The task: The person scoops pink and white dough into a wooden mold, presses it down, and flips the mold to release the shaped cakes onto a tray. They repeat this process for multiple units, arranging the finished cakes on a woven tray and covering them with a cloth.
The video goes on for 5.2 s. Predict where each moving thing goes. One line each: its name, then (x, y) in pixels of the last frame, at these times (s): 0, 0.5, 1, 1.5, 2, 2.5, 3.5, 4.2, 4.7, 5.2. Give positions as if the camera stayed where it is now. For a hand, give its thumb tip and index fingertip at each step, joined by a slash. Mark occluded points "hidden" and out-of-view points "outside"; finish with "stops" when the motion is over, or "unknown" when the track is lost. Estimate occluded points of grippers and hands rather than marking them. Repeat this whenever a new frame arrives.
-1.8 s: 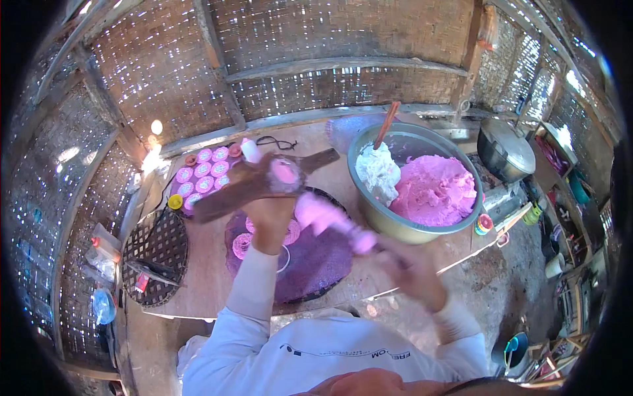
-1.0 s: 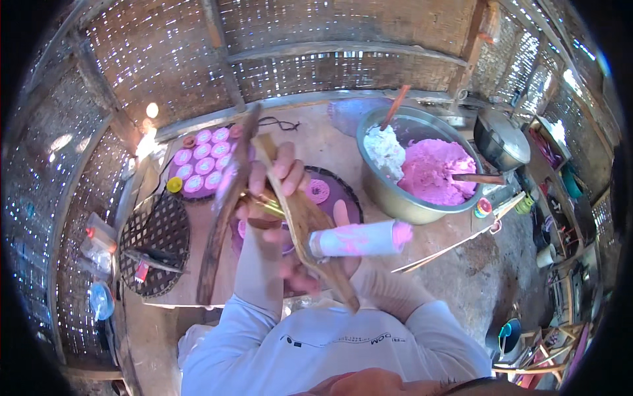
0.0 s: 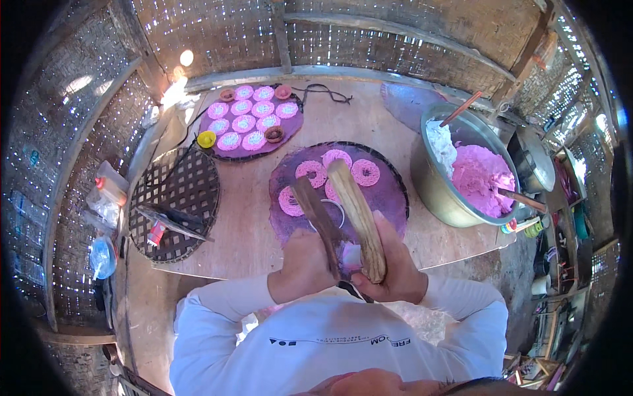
dark wooden press mold with brass tube: (331, 243) (339, 188) (317, 203) (324, 206) (311, 199) (322, 198) (267, 209) (259, 208) (246, 210) (230, 208)
light wooden plunger with white piston: (364, 228) (365, 168) (334, 191) (339, 195) (326, 190) (340, 188) (268, 181) (249, 181) (234, 186) (217, 183)
white shaping ring: (327, 217) (327, 217) (327, 217) (327, 217) (327, 217) (327, 217) (327, 217) (326, 217) (293, 234) (294, 225)
left hand: (346, 271)/(340, 236) (274, 140)/(310, 92) (250, 151)/(268, 158) (262, 158)/(273, 169) (247, 152)/(255, 166) (244, 158)/(281, 144) (297, 207)/(283, 187) (279, 210)/(265, 189) (263, 212)/(250, 190) (251, 207)/(239, 190)
right hand: (353, 280)/(371, 216) (396, 174)/(366, 202) (358, 193)/(357, 218) (364, 197)/(375, 225) (348, 195)/(371, 215) (366, 191)/(382, 214) (341, 234)/(343, 214) (332, 235)/(323, 197) (306, 255)/(294, 211) (370, 146)/(370, 145)

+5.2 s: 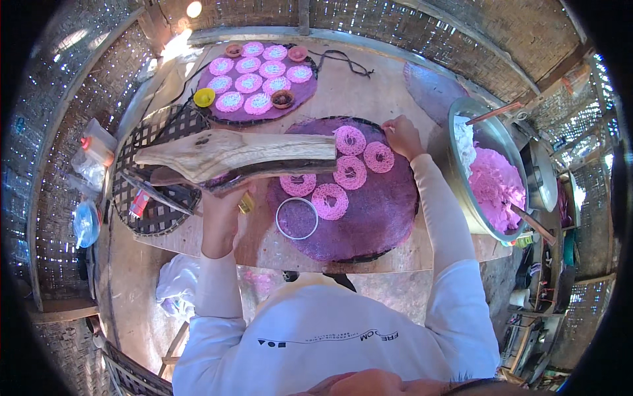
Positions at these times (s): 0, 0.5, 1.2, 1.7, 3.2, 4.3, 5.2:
dark wooden press mold with brass tube: (223, 184) (226, 187) (285, 173) (294, 195) (297, 205) (239, 181) (328, 226)
light wooden plunger with white piston: (210, 153) (216, 161) (315, 154) (312, 182) (318, 197) (229, 157) (389, 257)
white shaping ring: (297, 218) (297, 218) (297, 218) (297, 218) (297, 218) (309, 205) (332, 221)
left hand: (248, 185)/(236, 164) (250, 190)/(236, 168) (309, 190)/(298, 148) (206, 129)/(228, 141) (226, 156)/(241, 171) (259, 182)/(256, 171) (362, 211)/(386, 196)
right hand: (387, 128)/(387, 127) (385, 133)/(385, 132) (348, 210)/(335, 196) (340, 182)/(343, 218) (345, 202)/(379, 219) (314, 226)/(325, 171) (490, 111)/(468, 87)

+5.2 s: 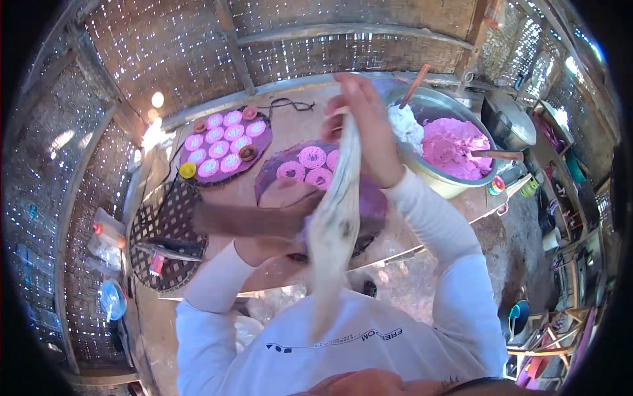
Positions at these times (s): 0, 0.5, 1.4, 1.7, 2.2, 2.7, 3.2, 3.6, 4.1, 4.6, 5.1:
dark wooden press mold with brass tube: (287, 222) (339, 224) (294, 202) (308, 200) (293, 247) (305, 243) (346, 167) (356, 149) (347, 144) (315, 155) (270, 151)
light wooden plunger with white piston: (334, 226) (483, 194) (326, 128) (321, 133) (300, 184) (309, 185) (322, 140) (326, 125) (319, 123) (286, 143) (297, 139)
dark spatula with pink dough: (492, 154) (492, 154) (508, 161) (509, 131) (446, 141) (462, 155) (486, 167) (475, 132) (437, 139) (392, 147) (463, 148)
left hand: (309, 204)/(319, 185) (347, 238)/(340, 214) (281, 154)/(280, 149) (305, 170)/(298, 150) (278, 207)/(266, 200) (298, 205)/(278, 198) (345, 165)/(336, 147) (362, 149)/(342, 130) (351, 140)/(336, 130) (306, 135)/(304, 137) (297, 151)/(283, 138)
right hand: (351, 86)/(337, 80) (466, 200)/(474, 164) (486, 160)/(487, 164) (495, 143)/(486, 137) (436, 160)/(438, 160) (451, 172)/(449, 173) (472, 172)/(464, 170) (485, 141)/(478, 133) (403, 154)/(391, 137) (410, 166)/(406, 153) (474, 159)/(471, 155)

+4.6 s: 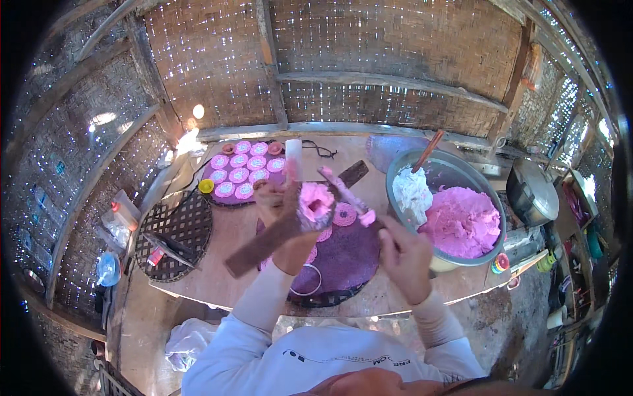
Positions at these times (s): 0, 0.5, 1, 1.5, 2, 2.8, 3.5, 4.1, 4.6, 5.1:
dark wooden press mold with brass tube: (313, 205) (264, 195) (226, 225) (254, 227) (280, 273) (305, 264) (330, 233) (254, 241) (263, 254) (269, 257)
light wooden plunger with white piston: (289, 188) (290, 189) (307, 253) (393, 248) (339, 239) (332, 247) (356, 224) (271, 225) (276, 241) (282, 244)
dark spatula with pink dough: (366, 216) (457, 225) (488, 232) stops
left hand: (308, 185)/(307, 186) (287, 200)/(278, 186) (242, 255)/(246, 232) (275, 237)/(273, 221) (291, 287)/(287, 262) (294, 278)/(277, 256) (279, 303)/(281, 294) (178, 202)/(208, 173) (210, 220)/(218, 222) (220, 225)/(226, 229)
right hand: (387, 236)/(386, 223) (468, 238)/(467, 232) (407, 227)/(400, 226) (411, 241)/(365, 236) (327, 292)/(341, 217) (352, 282)/(323, 288) (363, 254)/(340, 263) (313, 233)/(304, 253) (305, 238)/(313, 264) (306, 240)/(319, 268)

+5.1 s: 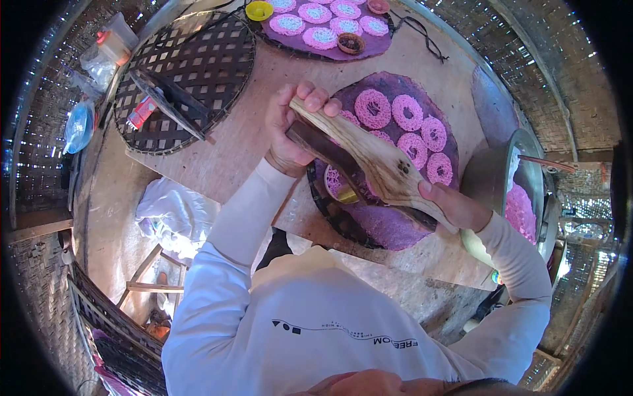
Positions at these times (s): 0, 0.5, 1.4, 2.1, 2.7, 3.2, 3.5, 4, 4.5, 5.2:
dark wooden press mold with brass tube: (356, 178) (352, 160) (370, 152) (285, 146) (359, 156) (446, 199) (412, 189) (405, 192) (408, 178) (411, 195)
light wooden plunger with white piston: (388, 168) (384, 157) (408, 138) (301, 106) (396, 138) (470, 193) (432, 181) (425, 187) (429, 174) (433, 192)
white shaping ring: (346, 182) (346, 182) (346, 182) (367, 173) (397, 191) stops
left hand: (282, 87)/(295, 98) (281, 76)/(288, 92) (401, 180)/(407, 125) (327, 154)/(318, 117) (403, 173)/(401, 130) (382, 53)/(450, 87) (373, 78)/(381, 106) (363, 94)/(369, 118) (373, 93)/(366, 116) (364, 102)/(394, 113)
right hand: (419, 178)/(403, 213) (413, 178)/(427, 204) (450, 171)/(408, 181) (372, 203)/(387, 144) (461, 197)/(454, 154) (478, 213)/(449, 231) (444, 193)/(425, 212) (438, 200)/(433, 223) (441, 195)/(448, 208) (449, 211)/(448, 233)

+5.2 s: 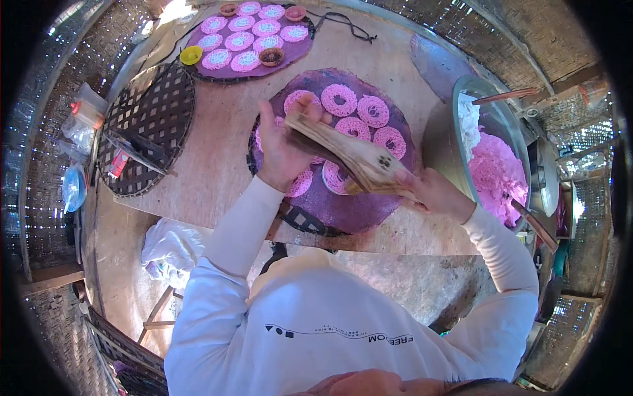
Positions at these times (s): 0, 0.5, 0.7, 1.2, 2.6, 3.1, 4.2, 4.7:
dark wooden press mold with brass tube: (348, 173) (289, 149) (234, 167) (217, 172) (375, 226) (408, 279) (344, 240) (321, 257)
light wooden plunger with white piston: (371, 163) (300, 120) (234, 136) (215, 147) (512, 307) (486, 181) (363, 134) (342, 158)
dark spatula with pink dough: (530, 220) (530, 220) (530, 220) (530, 220) (530, 220) (530, 220) (510, 165) (495, 166)
white shaping ring: (342, 175) (342, 175) (342, 172) (384, 177) stops
left hand: (276, 104)/(302, 103) (324, 149)/(320, 123) (272, 150)/(261, 130) (253, 161)/(239, 141) (365, 254)/(380, 222) (438, 246)/(451, 206) (365, 194)/(308, 125) (323, 210)/(283, 151)
right hand: (397, 177)/(414, 202) (366, 186)/(365, 154) (336, 197)/(361, 151) (370, 195)/(410, 154) (499, 299)/(524, 292) (538, 172)/(529, 161) (492, 172)/(494, 172) (479, 176)/(481, 178)

